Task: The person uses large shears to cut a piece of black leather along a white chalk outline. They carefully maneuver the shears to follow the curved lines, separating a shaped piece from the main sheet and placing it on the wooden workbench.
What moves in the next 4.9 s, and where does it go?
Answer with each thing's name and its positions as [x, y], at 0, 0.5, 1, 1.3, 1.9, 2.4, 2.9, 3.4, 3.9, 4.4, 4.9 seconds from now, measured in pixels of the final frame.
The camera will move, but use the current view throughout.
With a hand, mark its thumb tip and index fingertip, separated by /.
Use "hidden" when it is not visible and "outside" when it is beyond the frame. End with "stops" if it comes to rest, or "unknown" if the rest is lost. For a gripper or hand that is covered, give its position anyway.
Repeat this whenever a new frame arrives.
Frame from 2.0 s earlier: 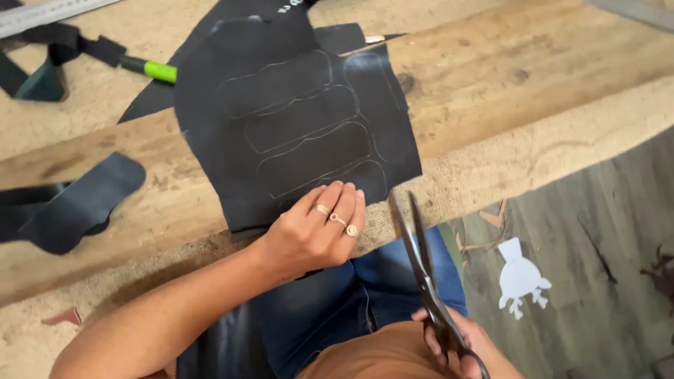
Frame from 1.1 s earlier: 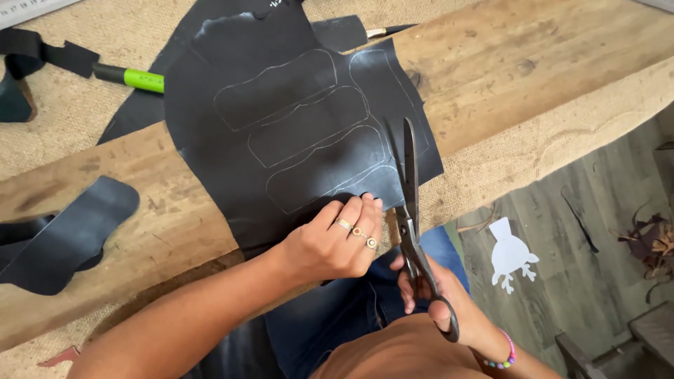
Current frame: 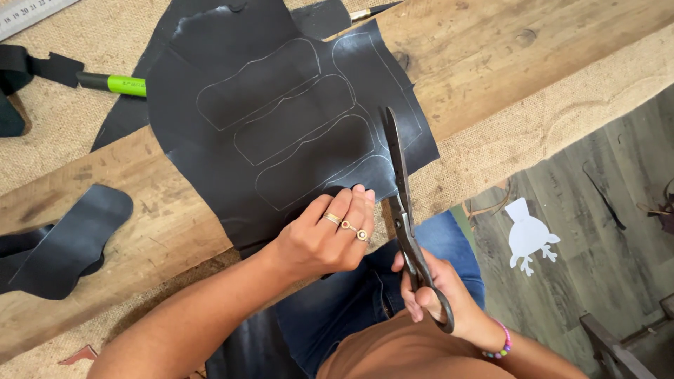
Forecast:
large metal shears: [404, 221] [403, 221] [402, 216] [402, 217] [407, 216] [405, 222] [408, 227] [417, 229] [419, 227] [421, 226] [427, 233]
black leather sheet with chalk outlines: [282, 116] [280, 120] [282, 120] [284, 120] [286, 119] [292, 124] [310, 132] [316, 133] [318, 134] [320, 135] [332, 132]
left hand: [376, 199]/[371, 196] [373, 207]/[370, 200] [373, 207]/[368, 204] [374, 209]/[372, 204] [377, 207]/[372, 204] [377, 216]/[369, 213] [378, 240]/[376, 231] [384, 235]/[381, 227] [376, 241]/[379, 230] [378, 244]/[379, 231] [346, 270]/[285, 252]
right hand: [424, 298]/[396, 272] [410, 291]/[393, 266] [431, 294]/[390, 258] [435, 295]/[390, 262] [434, 291]/[399, 263] [429, 294]/[397, 268] [451, 307]/[396, 268] [461, 303]/[404, 271] [462, 296]/[414, 271] [466, 295]/[424, 271] [475, 299]/[428, 277]

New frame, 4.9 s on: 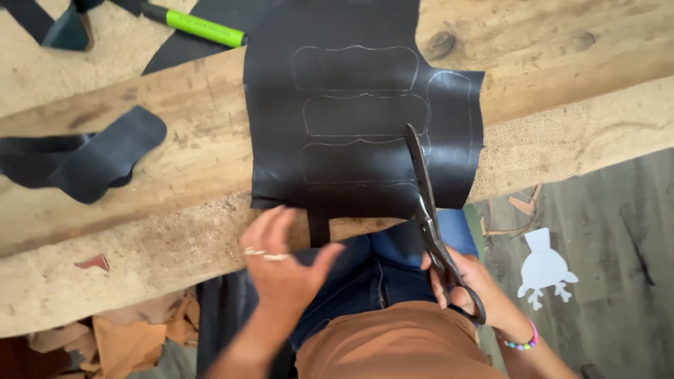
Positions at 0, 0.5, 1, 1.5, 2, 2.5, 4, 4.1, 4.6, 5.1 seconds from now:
large metal shears: [429, 226] [438, 233] [411, 218] [415, 216] [388, 216] [402, 225] [416, 232] [416, 232] [416, 235] [414, 241]
black leather sheet with chalk outlines: [356, 111] [352, 129] [406, 91] [398, 78] [375, 77] [368, 100] [391, 123] [393, 123] stops
left hand: [341, 243]/[288, 212] [300, 212]/[298, 192] [309, 117]/[299, 95] [289, 263]/[259, 223] [280, 216]/[288, 223] [370, 191]/[368, 195] [383, 207]/[364, 212] [384, 207]/[363, 215] [382, 210]/[362, 212] [375, 216]/[361, 214]
right hand: [461, 296]/[421, 271] [464, 314]/[425, 277] [423, 294]/[385, 257] [421, 284]/[385, 249] [394, 285]/[359, 253] [409, 295]/[377, 264] [430, 310]/[392, 268] [430, 312]/[393, 269] [433, 313]/[399, 277] [429, 318]/[401, 283]

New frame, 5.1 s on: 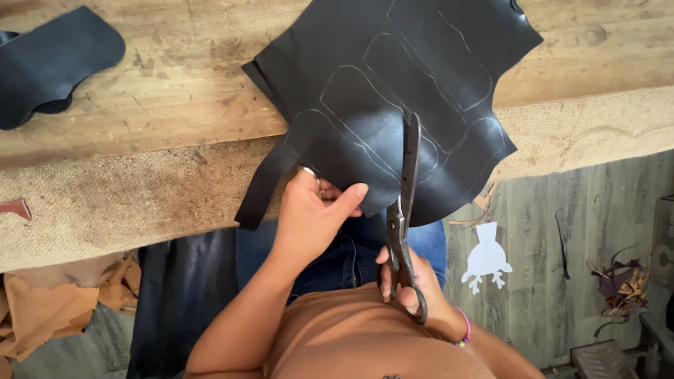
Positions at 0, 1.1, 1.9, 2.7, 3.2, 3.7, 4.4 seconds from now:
large metal shears: [399, 219] [401, 222] [407, 218] [402, 209] [408, 206] [398, 201] [402, 201]
black leather sheet with chalk outlines: [398, 95] [388, 102] [390, 102] [384, 99] [382, 100] [378, 94] [377, 94]
left hand: [364, 189]/[349, 185] [376, 198]/[373, 228] [372, 205]/[375, 213] [371, 203]/[372, 224] [371, 202]/[372, 226] [369, 188]/[372, 200] [367, 190]/[372, 201]
right hand: [409, 298]/[378, 260] [441, 297]/[394, 266] [477, 290]/[433, 269] [468, 268]/[423, 258] [473, 272]/[433, 253] [475, 256]/[412, 240] [463, 257]/[427, 243]

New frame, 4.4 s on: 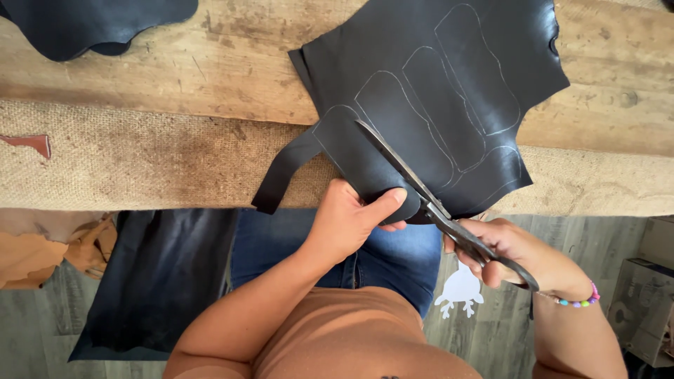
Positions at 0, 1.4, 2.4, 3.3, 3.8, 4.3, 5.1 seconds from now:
large metal shears: [435, 212] [426, 217] [419, 212] [415, 208] [414, 207] [410, 207] [408, 200]
left hand: [403, 194]/[404, 206] [390, 187]/[379, 203] [383, 189]/[383, 186] [377, 183]/[374, 183] [380, 178]/[375, 179] [375, 178]/[372, 177] [380, 177]/[377, 188]
right hand: [495, 274]/[446, 257] [478, 283]/[430, 264] [465, 286]/[424, 261] [469, 285]/[414, 257] [455, 288]/[406, 259] [443, 292]/[400, 260] [436, 281]/[386, 257]

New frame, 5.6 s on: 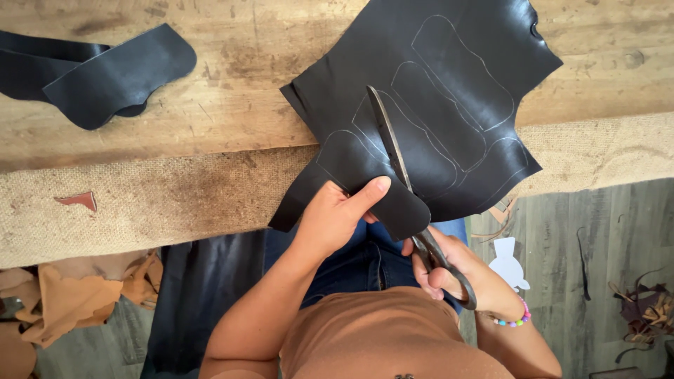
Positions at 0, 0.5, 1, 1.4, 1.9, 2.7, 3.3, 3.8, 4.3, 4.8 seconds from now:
large metal shears: [414, 199] [440, 237] [655, 131] outside [660, 181] [510, 245] [473, 192] [444, 182] [449, 180] [450, 181]
black leather sheet with chalk outlines: [428, 114] [416, 111] [432, 107] [430, 106] [477, 165] [502, 146] [509, 152] [500, 152] [511, 151] [512, 151]
left hand: [384, 181]/[384, 196] [364, 178]/[374, 181] [303, 235]/[281, 231] [289, 244]/[279, 244] [261, 16]/outside [436, 147]/[411, 154] [432, 132]/[402, 155] [423, 141]/[410, 167] [436, 138]/[411, 160] [433, 139]/[410, 163]
right hand: [433, 283]/[408, 258] [514, 315]/[448, 280] [594, 142]/[648, 88] [489, 54]/[547, 6] [580, 183]/[631, 182] [574, 333]/[476, 278] [531, 269]/[429, 230] [490, 261]/[403, 213] [471, 253]/[394, 209] [460, 250]/[399, 214]

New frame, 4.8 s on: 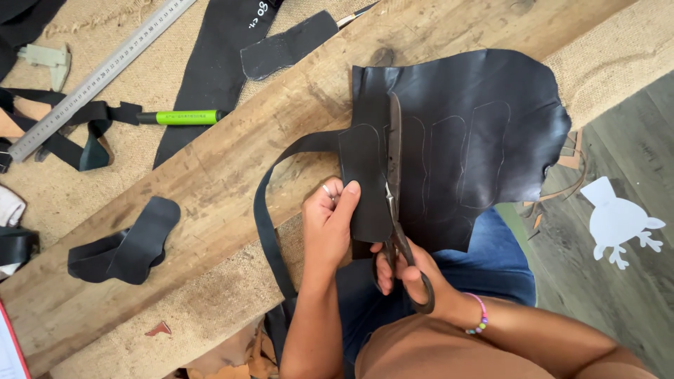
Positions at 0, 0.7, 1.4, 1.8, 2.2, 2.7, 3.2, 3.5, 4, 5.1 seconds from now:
left hand: [354, 184]/[343, 213] [374, 187]/[372, 197] [373, 185]/[370, 197] [374, 185]/[372, 196] [373, 187]/[372, 198] [374, 187]/[373, 197] [374, 185]/[376, 194] [373, 185]/[373, 194] [372, 189]/[374, 200] [376, 189]/[376, 200]
right hand: [413, 272]/[373, 250] [461, 264]/[390, 224] [442, 270]/[400, 251] [437, 274]/[401, 252] [435, 275]/[400, 255] [402, 266]/[401, 261] [414, 259]/[407, 255] [414, 265]/[408, 260] [415, 268]/[410, 263] [407, 269]/[408, 272]

